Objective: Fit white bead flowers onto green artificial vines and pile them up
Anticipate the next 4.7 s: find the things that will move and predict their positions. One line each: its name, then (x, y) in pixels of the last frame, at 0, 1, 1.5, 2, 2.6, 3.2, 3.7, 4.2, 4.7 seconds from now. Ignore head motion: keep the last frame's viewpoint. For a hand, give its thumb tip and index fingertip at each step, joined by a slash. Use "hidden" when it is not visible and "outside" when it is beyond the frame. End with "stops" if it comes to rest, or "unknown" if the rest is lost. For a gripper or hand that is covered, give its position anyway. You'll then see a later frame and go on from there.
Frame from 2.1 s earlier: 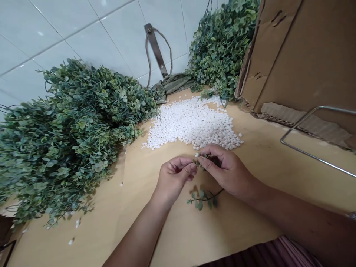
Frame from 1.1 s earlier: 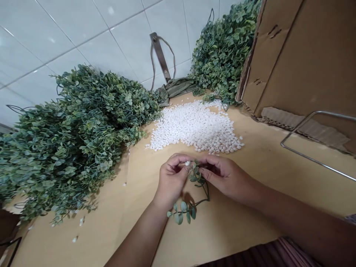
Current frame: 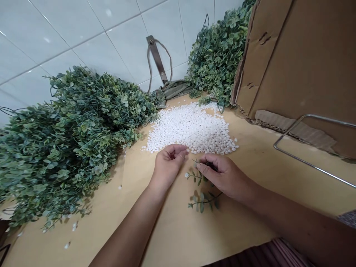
green artificial vine sprig: (202, 187) (203, 182) (203, 184) (204, 185) (203, 186) (203, 184) (215, 199) (222, 205) (243, 209)
white bead flower: (186, 151) (192, 156) (193, 159) (195, 161) (197, 163) (195, 159) hidden hidden hidden
left hand: (189, 151)/(188, 148) (195, 159)/(194, 151) (198, 161)/(194, 157) (201, 163)/(196, 159) (203, 165)/(197, 161) (198, 166)/(197, 161) (194, 184)/(195, 186) (198, 169)/(195, 167) (188, 161)/(190, 160)
right hand: (197, 165)/(201, 174) (198, 159)/(197, 165) (198, 162)/(197, 168) (199, 164)/(199, 170) (201, 165)/(202, 172) (199, 161)/(199, 167) (217, 146)/(212, 170) (191, 174)/(188, 171) (200, 163)/(197, 169)

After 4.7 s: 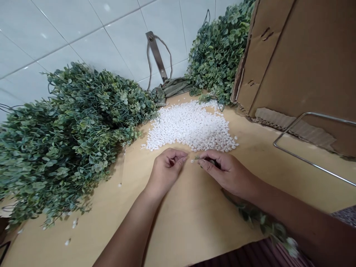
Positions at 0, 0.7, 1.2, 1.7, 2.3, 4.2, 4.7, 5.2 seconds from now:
green artificial vine sprig: hidden hidden hidden hidden hidden hidden (123, 131) (95, 120)
left hand: (188, 158)/(189, 158) (190, 161)/(195, 162) (198, 159)/(196, 155) (201, 161)/(199, 158) (201, 161)/(197, 158) (157, 153)/(160, 151) (129, 138)/(132, 131) (102, 120)/(100, 131)
right hand: (200, 161)/(197, 167) (203, 161)/(205, 170) (203, 161)/(203, 169) (204, 162)/(201, 169) (205, 163)/(205, 171) unknown

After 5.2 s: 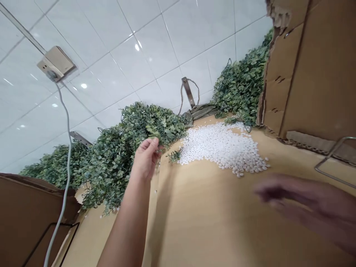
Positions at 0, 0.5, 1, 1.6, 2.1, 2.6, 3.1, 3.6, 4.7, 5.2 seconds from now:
green artificial vine sprig: (156, 139) (218, 173) (224, 191) (224, 195) (226, 198) (225, 196) (224, 195) (224, 195) (223, 193) (224, 192)
white bead flower: hidden hidden (200, 161) (205, 164) (212, 174) (211, 174) (211, 173) (211, 174) hidden (215, 169)
left hand: (161, 139)/(156, 146) (221, 182)/(215, 184) (201, 163)/(202, 161) (209, 165)/(205, 165) (215, 174)/(215, 173) (215, 175)/(213, 173) (215, 175)/(213, 172) (216, 176)/(213, 172) (220, 177)/(216, 176) (217, 193)/(217, 185)

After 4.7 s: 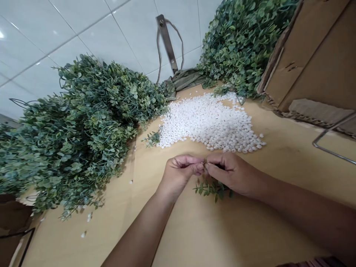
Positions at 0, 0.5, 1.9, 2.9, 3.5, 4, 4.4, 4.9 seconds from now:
white bead flower: hidden (203, 153) (197, 216) (192, 198) (192, 195) (192, 195) (195, 203) (200, 201)
white bead flower: hidden hidden hidden (197, 160) (198, 160) (200, 157) (201, 155) (202, 152)
left hand: (210, 165)/(204, 163) (206, 186)/(205, 173) (185, 148)/(185, 146) (202, 160)/(200, 158) (202, 162)/(199, 157) (206, 164)/(201, 161) (211, 166)/(204, 163) (205, 165)/(204, 157)
right hand: (205, 167)/(216, 177) (205, 158)/(209, 169) (199, 164)/(211, 176) (203, 164)/(208, 175) (205, 166)/(214, 176) (206, 168)/(213, 177) (205, 168)/(205, 178) (203, 157)/(208, 166)

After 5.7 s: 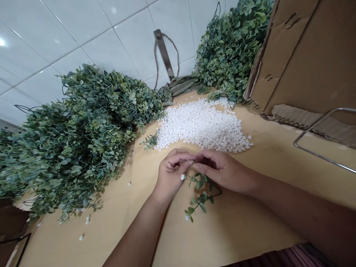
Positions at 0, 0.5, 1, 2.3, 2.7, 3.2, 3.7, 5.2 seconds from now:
green artificial vine sprig: (201, 189) (199, 183) (203, 178) (202, 176) (203, 174) (203, 175) (203, 176) (206, 180)
white bead flower: (187, 217) (185, 203) (194, 198) (191, 191) stops
white bead flower: (182, 177) (182, 171) (190, 167) hidden hidden hidden hidden hidden
white bead flower: hidden hidden (182, 140) (193, 158) (192, 157) (193, 158) (194, 161) hidden
left hand: (195, 161)/(197, 161) (184, 145)/(184, 143) (181, 141)/(183, 141) (199, 160)/(196, 155) (198, 160)/(195, 155) (198, 161)/(196, 155) (201, 162)/(198, 159) (205, 164)/(200, 163)
right hand: (194, 165)/(195, 168) (200, 161)/(204, 169) (200, 158)/(204, 165) (199, 162)/(197, 168) (200, 161)/(199, 168) (201, 162)/(198, 166) (201, 163)/(198, 168) (201, 165)/(202, 171)

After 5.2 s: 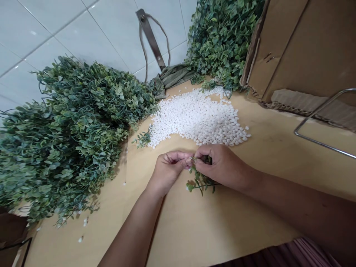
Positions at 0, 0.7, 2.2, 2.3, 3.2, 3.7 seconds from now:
small green artificial vine sprig: (144, 138) (144, 138) (127, 127) (156, 137) (206, 182) (205, 181)
left hand: (199, 161)/(194, 159) (201, 160)/(196, 159) (125, 142)/(127, 141) (150, 154)/(150, 153) (200, 164)/(198, 164) (196, 152)/(194, 154)

